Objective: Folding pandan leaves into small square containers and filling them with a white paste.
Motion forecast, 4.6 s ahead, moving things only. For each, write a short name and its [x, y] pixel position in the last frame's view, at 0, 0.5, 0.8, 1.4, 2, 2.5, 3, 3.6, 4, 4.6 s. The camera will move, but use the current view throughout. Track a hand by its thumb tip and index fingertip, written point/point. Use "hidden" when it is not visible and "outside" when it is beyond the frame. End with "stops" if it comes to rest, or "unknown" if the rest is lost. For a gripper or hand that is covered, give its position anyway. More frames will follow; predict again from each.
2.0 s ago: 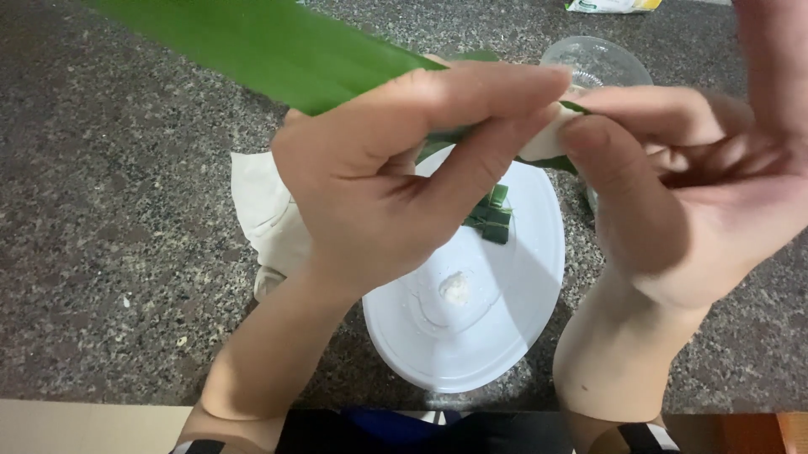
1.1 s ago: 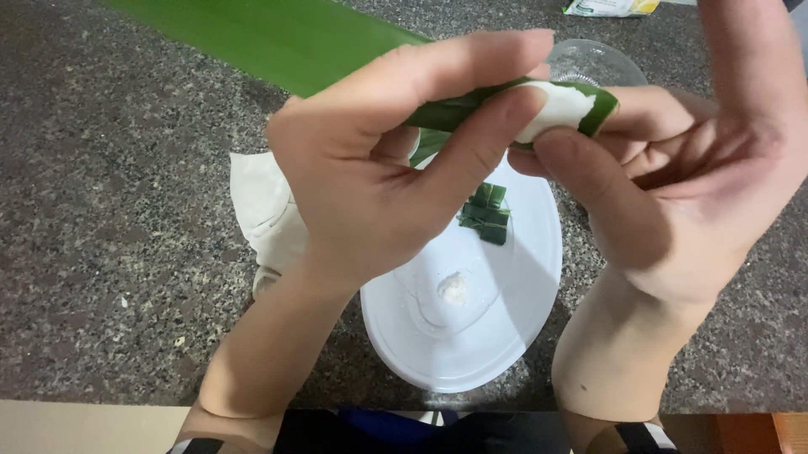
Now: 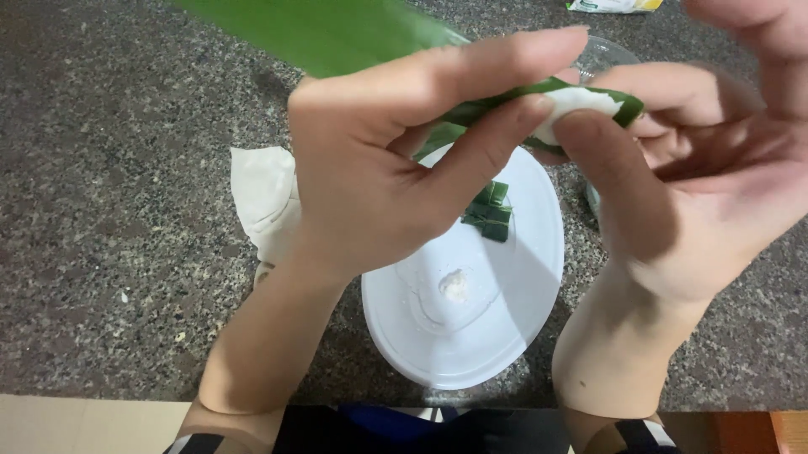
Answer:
long green leaf strip with white paste: [379, 38] [388, 35] [394, 42] [394, 42] [425, 59] [431, 62] [432, 48] [590, 37] [580, 32] [596, 36]
left hand: [538, 101]/[551, 48] [548, 123]/[553, 44] [553, 139]/[565, 63] [544, 136]/[572, 67] [565, 172]/[585, 83] [525, 157]/[580, 97] [531, 155]/[587, 83] [548, 117]/[558, 49] [541, 132]/[554, 59] [553, 135]/[564, 74]
right hand: [569, 101]/[700, 6] [573, 101]/outside [563, 90]/[700, 4] [581, 100]/[691, 3] [555, 103]/[665, 32] [552, 106]/[657, 35] [554, 123]/[641, 39] [567, 104]/[664, 52] [572, 93]/[660, 37] [589, 81]/[688, 32]

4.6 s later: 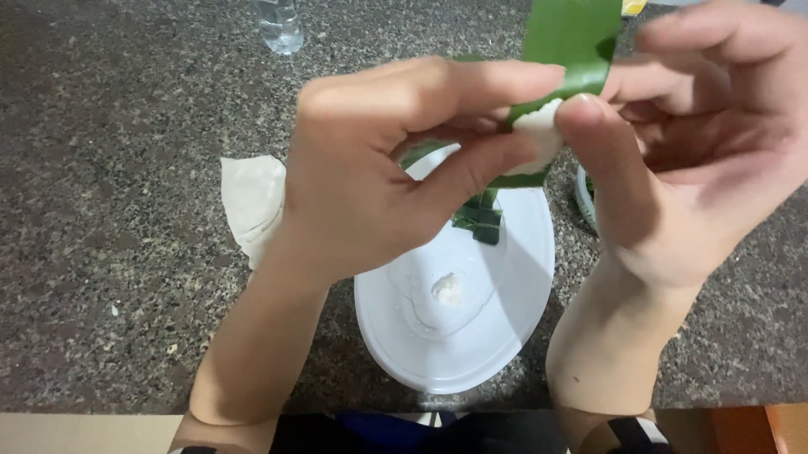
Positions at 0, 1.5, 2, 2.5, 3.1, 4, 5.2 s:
long green leaf strip with white paste: [571, 44] hidden hidden hidden [503, 135] [480, 150] [461, 162]
left hand: [532, 141]/[540, 82] [575, 210]/[588, 206] [453, 293]/[461, 278] [450, 304]/[456, 286] [443, 284]/[451, 275] [434, 195]/[435, 202] [441, 216]/[447, 198]

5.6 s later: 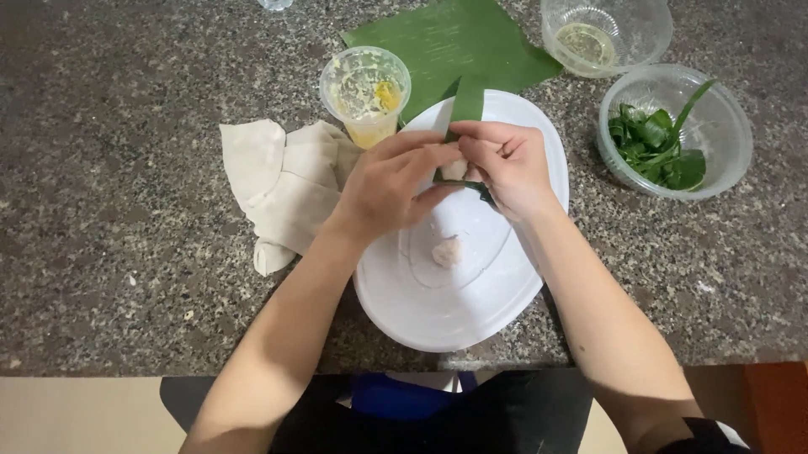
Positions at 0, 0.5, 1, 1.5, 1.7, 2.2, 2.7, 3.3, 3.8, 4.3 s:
white plastic spoon: hidden hidden [336, 106] [329, 91] [331, 84] [407, 124] [397, 134] [355, 95] [343, 100] [338, 83]
left hand: [458, 178]/[458, 155] [363, 104]/[370, 114] [277, 67]/[294, 86] [241, 66]/[264, 80] [242, 66]/[263, 76] [341, 94]/[353, 96] [336, 92]/[346, 95] [272, 73]/[282, 73] [299, 74]/[304, 94] [257, 66]/[275, 86]
right hand: [465, 142]/[457, 125] [462, 138]/[451, 126] [460, 140]/[448, 129] [459, 139]/[450, 127] [459, 139]/[448, 128] [501, 105]/[451, 120] [516, 103]/[463, 112] stops

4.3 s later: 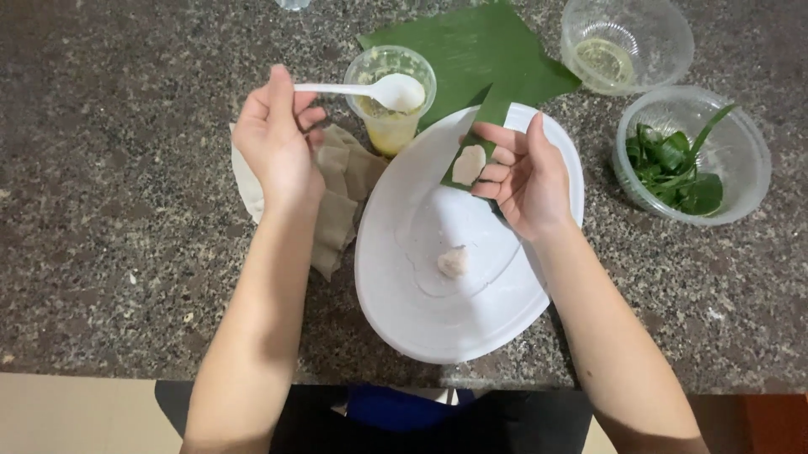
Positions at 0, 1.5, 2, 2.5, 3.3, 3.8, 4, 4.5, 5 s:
white plastic spoon: [357, 90] [363, 110] [358, 87] [407, 119] [408, 155] [394, 136] [345, 72] [369, 93] [394, 115]
left hand: [275, 69]/[292, 90] [312, 75]/[319, 85] [274, 67]/[289, 83] [343, 91]/[345, 83] [363, 105]/[364, 102] [333, 88]/[336, 85] [264, 73]/[264, 66] [417, 168]/[446, 167] [472, 180]/[468, 185]

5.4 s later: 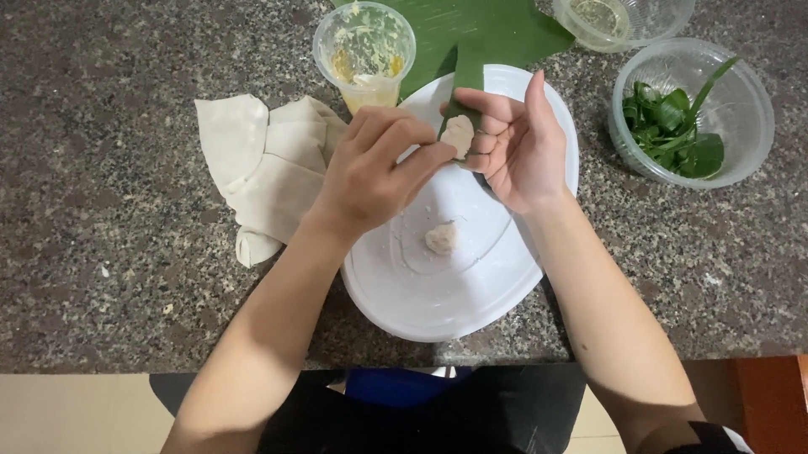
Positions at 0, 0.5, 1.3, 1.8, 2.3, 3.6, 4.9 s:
long green leaf strip with white paste: [467, 83] [469, 84] [474, 85] [468, 91] [473, 97] [495, 91] [480, 97]
left hand: [451, 145]/[446, 152] [437, 142]/[432, 155] [441, 140]/[439, 172] [436, 135]/[431, 169] [467, 176]/[464, 181] [447, 247]/[454, 235] [457, 169]/[446, 168]
right hand: [539, 78]/[457, 96] [535, 80]/[457, 94] [521, 83]/[456, 96] [514, 87]/[450, 99] [532, 79]/[466, 86] [572, 67]/[497, 66] [547, 76]/[473, 82]

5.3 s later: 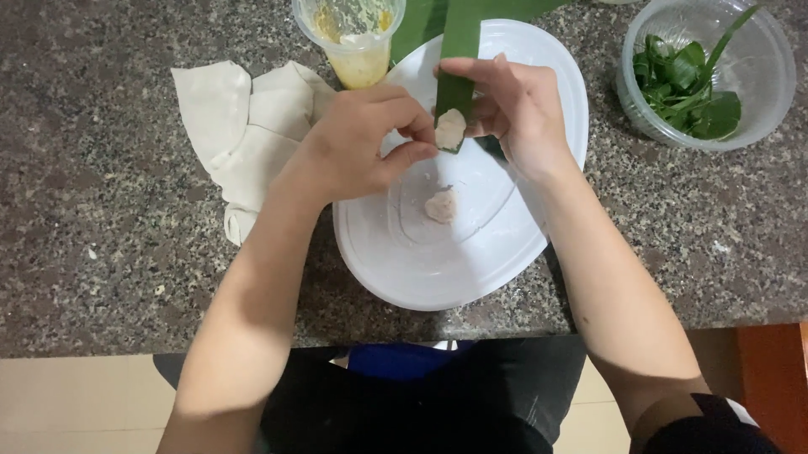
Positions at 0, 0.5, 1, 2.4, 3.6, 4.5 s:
long green leaf strip with white paste: [457, 63] [437, 65] [439, 69] [441, 60] [478, 62] [475, 66]
left hand: [430, 146]/[426, 143] [425, 108]/[415, 111] [444, 130]/[433, 102] [435, 101]/[434, 75] [436, 204]/[428, 193] [440, 212]/[438, 207]
right hand: [494, 61]/[445, 70] [427, 136]/[411, 94] [446, 112]/[443, 47] [449, 101]/[446, 58] [491, 49]/[483, 44] [487, 52]/[475, 46]

